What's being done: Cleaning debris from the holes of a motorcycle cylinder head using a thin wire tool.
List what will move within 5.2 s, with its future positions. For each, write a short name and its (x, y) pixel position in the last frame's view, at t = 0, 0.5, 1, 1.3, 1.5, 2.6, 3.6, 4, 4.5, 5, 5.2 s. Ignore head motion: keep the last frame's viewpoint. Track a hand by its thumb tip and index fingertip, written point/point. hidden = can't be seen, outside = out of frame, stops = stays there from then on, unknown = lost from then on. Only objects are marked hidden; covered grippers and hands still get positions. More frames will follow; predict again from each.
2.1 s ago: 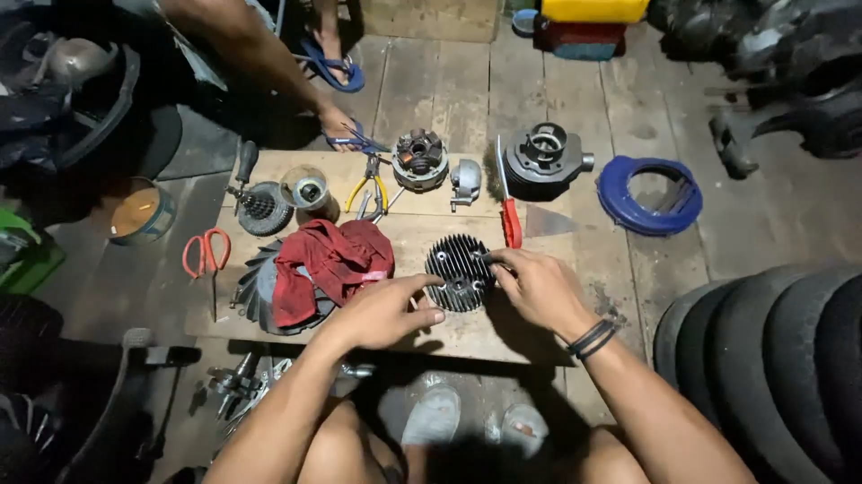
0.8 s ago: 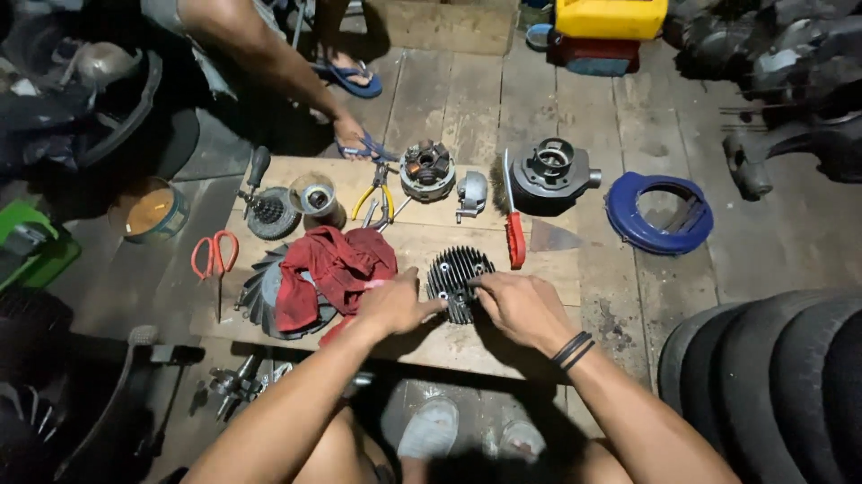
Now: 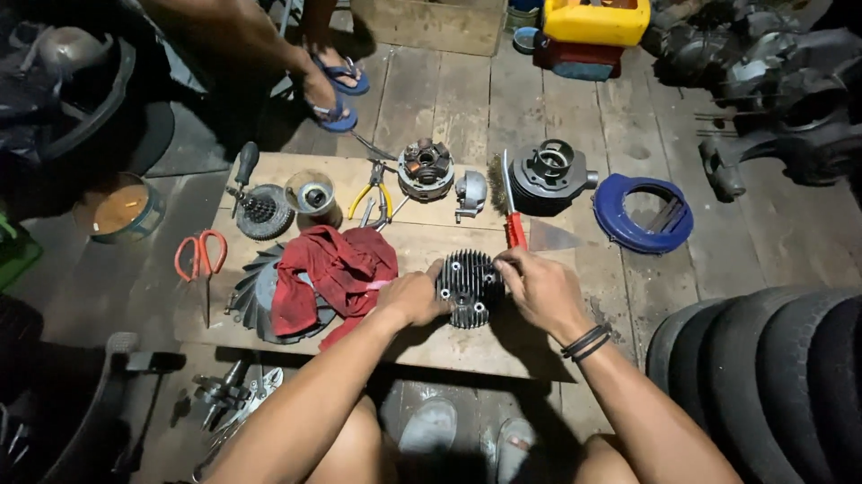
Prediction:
left hand: (455, 308)/(440, 266) (447, 318)/(440, 280) (449, 316)/(442, 279) (450, 319)/(443, 281) (448, 318)/(443, 280) stops
right hand: (503, 269)/(501, 261) (471, 280)/(475, 281) (471, 286)/(477, 286) (472, 284)/(476, 283) (473, 285)/(475, 283) (470, 270)/(474, 268) (467, 278)/(472, 279) (466, 283)/(475, 289) (465, 273)/(470, 273) (460, 280)/(471, 289) (462, 284)/(470, 290)

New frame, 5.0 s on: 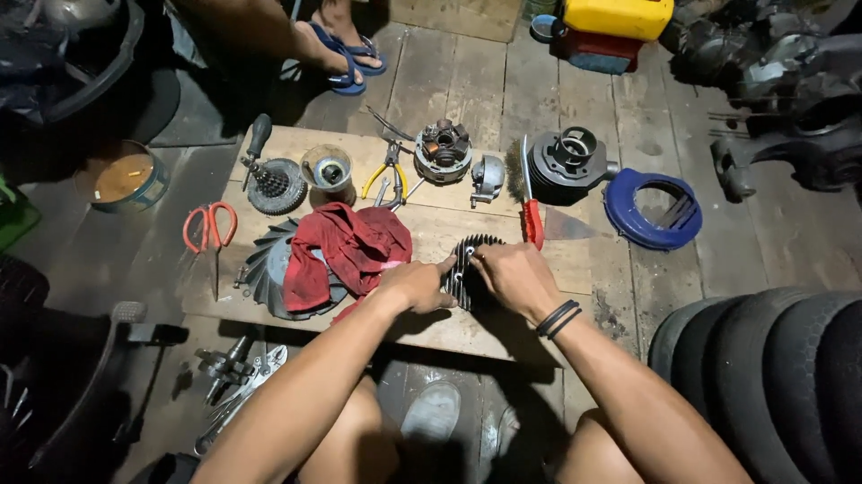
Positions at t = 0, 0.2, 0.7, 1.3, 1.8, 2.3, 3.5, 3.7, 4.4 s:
right hand: (476, 264)/(486, 274) (479, 268)/(486, 275) (478, 272)/(482, 275) (473, 270)/(477, 272) (477, 266)/(485, 273) (478, 278)/(485, 285) (483, 282)/(485, 286) (484, 280)/(486, 284) (490, 279)/(486, 277)

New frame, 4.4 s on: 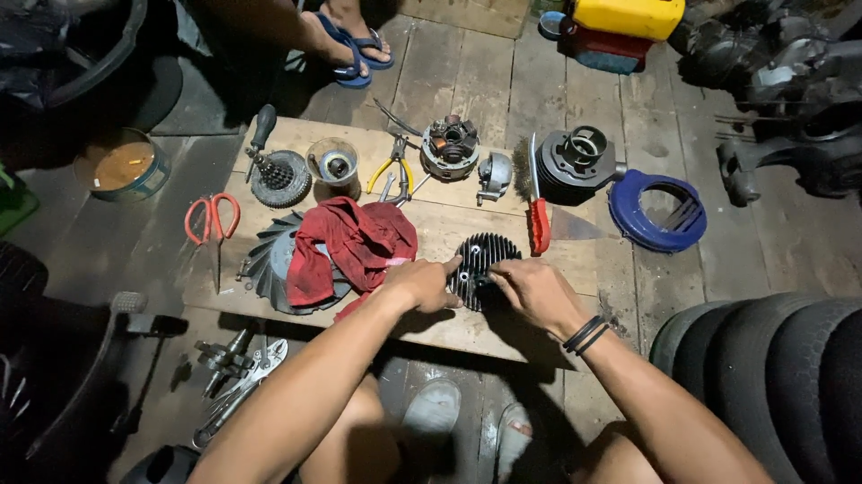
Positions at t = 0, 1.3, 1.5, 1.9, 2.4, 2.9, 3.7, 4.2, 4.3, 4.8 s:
thin metal wire tool: (486, 274) (485, 277) (483, 279) (483, 280) (486, 276) (490, 275) (484, 269) (482, 265) (483, 267) (508, 266)
left hand: (460, 302)/(461, 262) (461, 303)/(459, 263) (461, 304)/(461, 264) (460, 303)/(462, 263) (462, 302)/(461, 262) (461, 302)/(460, 263) (462, 302)/(460, 262) (451, 297)/(459, 263) (449, 294)/(458, 263) (547, 382)/(545, 388)
right hand: (496, 278)/(492, 275) (494, 280)/(489, 277) (493, 284)/(487, 283) (492, 285)/(487, 283) (495, 281)/(490, 277) (499, 282)/(495, 277) (492, 274)/(490, 272) (488, 277)/(488, 276) (487, 277)/(487, 276) (515, 271)/(510, 265)

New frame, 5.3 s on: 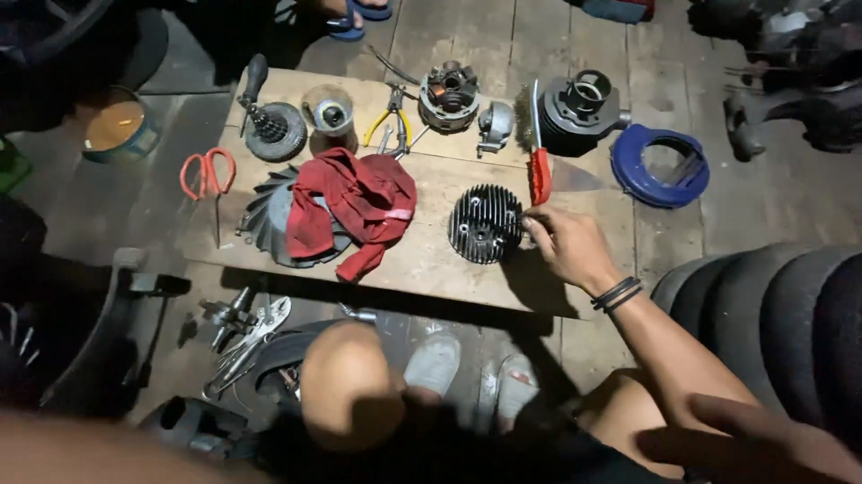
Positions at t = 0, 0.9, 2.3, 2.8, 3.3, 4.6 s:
thin metal wire tool: (520, 218) (483, 283) (479, 285) (476, 282) (478, 270) (475, 283)
left hand: (553, 289)/(569, 265) (430, 266)/(434, 240) (450, 266)/(460, 220) stops
right hand: (529, 225)/(522, 217) (493, 311)/(488, 299) (484, 306)/(483, 300) (477, 301)/(479, 298) (479, 287)/(482, 286) (480, 304)/(478, 303)

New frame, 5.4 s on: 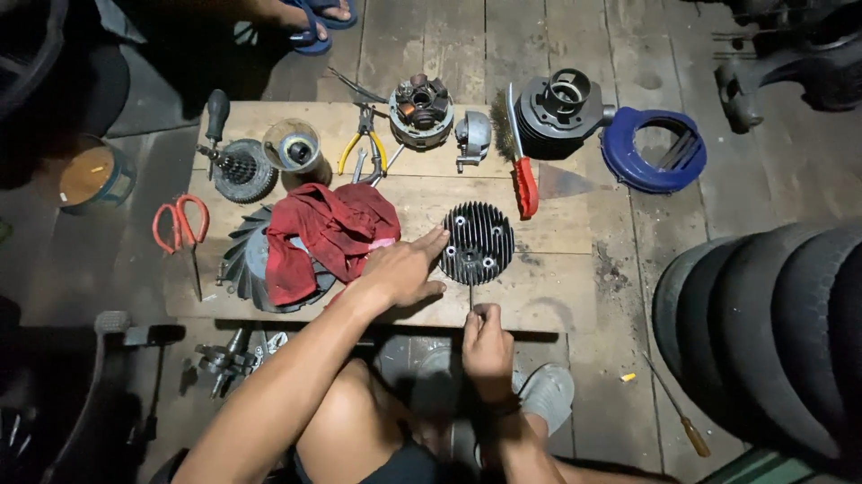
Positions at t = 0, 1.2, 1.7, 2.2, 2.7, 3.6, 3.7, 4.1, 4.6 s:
right hand: (473, 315)/(478, 315) (470, 307)/(471, 309) (473, 317)/(471, 318) (492, 319)/(493, 323) (490, 318)/(488, 319) (489, 313)/(489, 316) (487, 306)/(486, 304) (482, 302)/(482, 300) (488, 317)/(486, 316)

